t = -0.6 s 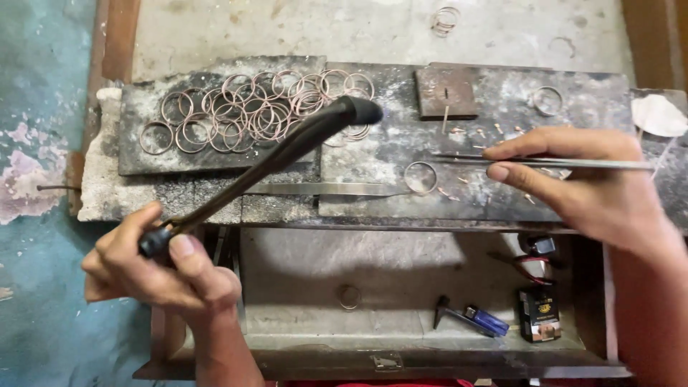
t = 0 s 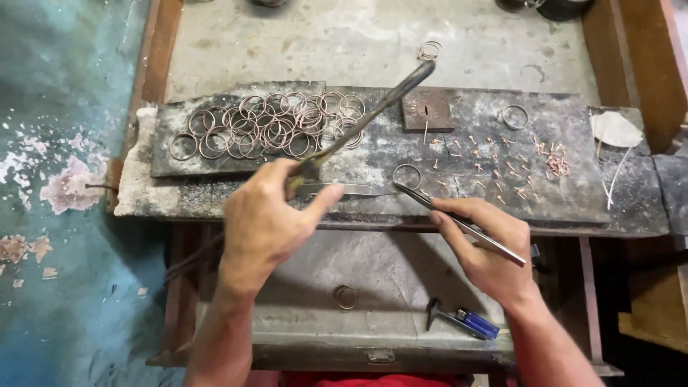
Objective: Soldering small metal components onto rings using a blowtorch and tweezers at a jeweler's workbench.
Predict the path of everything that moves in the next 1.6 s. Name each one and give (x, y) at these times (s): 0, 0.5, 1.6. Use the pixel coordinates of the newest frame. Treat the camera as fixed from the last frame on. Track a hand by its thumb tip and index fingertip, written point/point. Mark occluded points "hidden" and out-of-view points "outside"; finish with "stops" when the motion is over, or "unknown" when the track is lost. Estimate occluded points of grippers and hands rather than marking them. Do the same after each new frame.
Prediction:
jeweler's blowtorch: (358, 126) (399, 129) (364, 95)
long steel tweezers: (460, 224) (469, 230) (497, 224)
thin metal ring: (406, 177) (409, 191) (403, 185)
left hand: (336, 187)/(305, 183) (345, 189)/(337, 183) (325, 173)/(301, 164)
right hand: (435, 217)/(436, 205) (466, 228)/(465, 218) (479, 211)/(489, 199)

